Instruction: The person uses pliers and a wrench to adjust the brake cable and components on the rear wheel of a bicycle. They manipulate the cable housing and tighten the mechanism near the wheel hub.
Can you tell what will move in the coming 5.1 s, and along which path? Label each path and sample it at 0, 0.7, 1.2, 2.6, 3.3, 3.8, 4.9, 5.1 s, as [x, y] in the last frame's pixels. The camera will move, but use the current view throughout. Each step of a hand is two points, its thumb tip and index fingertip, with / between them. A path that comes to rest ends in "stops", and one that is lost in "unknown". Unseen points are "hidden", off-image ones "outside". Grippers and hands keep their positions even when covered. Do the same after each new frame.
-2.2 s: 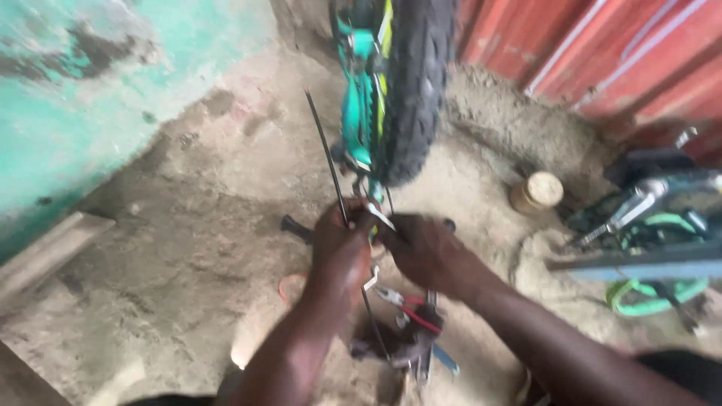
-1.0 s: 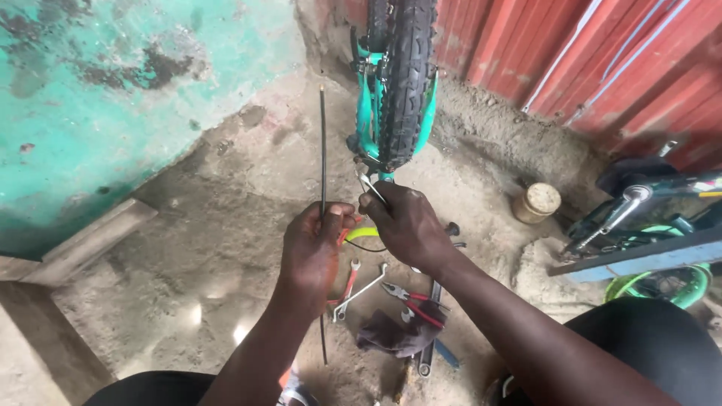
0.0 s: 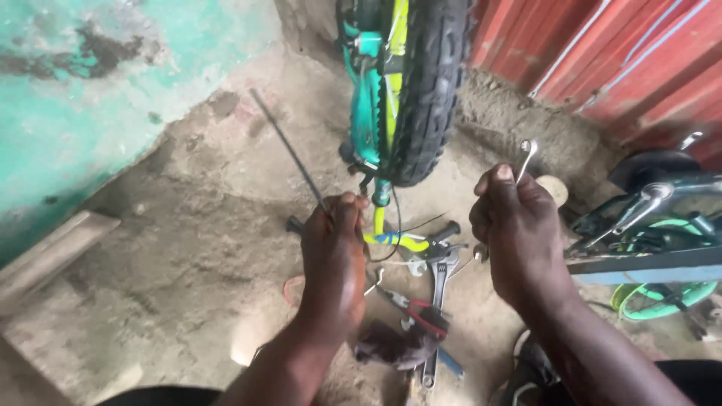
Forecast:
black brake cable housing: [329, 217] [368, 234] [350, 185] [368, 84] [370, 126] [365, 158] [348, 159] [362, 171]
small silver combination wrench: [508, 197] [457, 260] [506, 153] [482, 105] [475, 125] [476, 149] [511, 182] [499, 189]
bicycle wheel with knobby black tire: [426, 88] [426, 88] [426, 88] [439, 17] [439, 48] [434, 37] [438, 42] [436, 80]
left hand: [353, 197]/[364, 204] [393, 209]/[393, 221] [385, 170]/[380, 177] [407, 49]/[413, 93] [443, 114]/[419, 99] [421, 173]/[407, 134] [378, 146]/[378, 158] [392, 142]/[395, 159]
right hand: [501, 168]/[479, 191] [446, 236]/[425, 238] [487, 168]/[495, 144] [514, 34]/[477, 102] [464, 68]/[448, 138] [479, 88]/[465, 146] [493, 158]/[465, 156] [491, 147]/[461, 147]

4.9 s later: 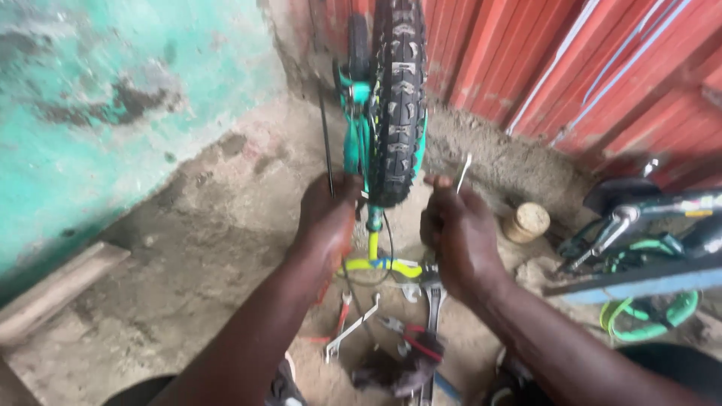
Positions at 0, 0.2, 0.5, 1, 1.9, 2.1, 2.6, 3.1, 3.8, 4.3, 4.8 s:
black brake cable housing: [332, 189] [342, 198] [344, 208] [345, 189] [342, 210] [338, 189] [337, 187] [354, 215] [354, 235] [355, 265] [347, 239]
small silver combination wrench: [456, 201] [445, 206] [430, 205] [428, 201] [457, 170] [434, 175] [441, 177] [470, 187] [436, 161] [459, 204] [437, 180]
bicycle wheel with knobby black tire: [397, 99] [395, 125] [394, 129] [396, 106] [395, 100] [384, 90] [394, 99] [398, 104] [382, 96] [387, 96] [381, 98]
left hand: [356, 179]/[357, 188] [364, 174]/[368, 187] [366, 188]/[368, 179] [359, 174]/[370, 180] [363, 192]/[363, 171] [361, 173]/[361, 149] [359, 173]/[371, 184] [360, 171]/[376, 175] [360, 198]/[366, 199] [350, 224]/[362, 215] [339, 214]/[354, 197]
right hand: [439, 183]/[421, 183] [435, 174]/[416, 176] [416, 174]/[407, 193] [411, 179]/[409, 194] [443, 150]/[426, 142] [421, 150]/[402, 145] [413, 159]/[408, 155] [451, 170]/[435, 164] [410, 129]/[396, 139] [440, 176]/[423, 184] [418, 147]/[400, 171]

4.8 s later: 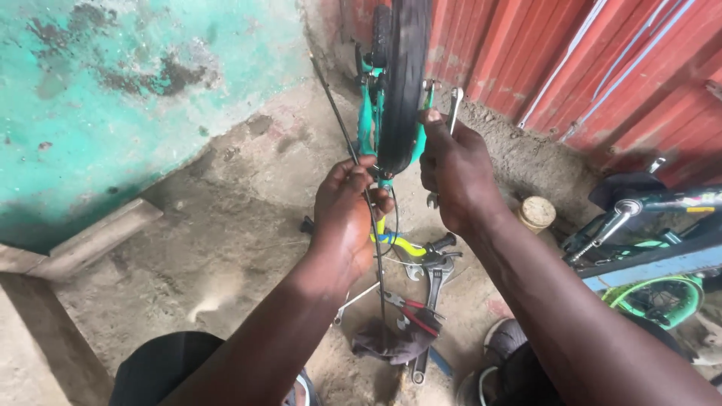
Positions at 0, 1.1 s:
black brake cable housing: [367, 194] [382, 182]
small silver combination wrench: [447, 144] [440, 205]
bicycle wheel with knobby black tire: [404, 79] [416, 69]
left hand: [362, 172]/[375, 159] [390, 185]/[400, 185]
right hand: [432, 114]/[416, 136] [427, 208]/[427, 197]

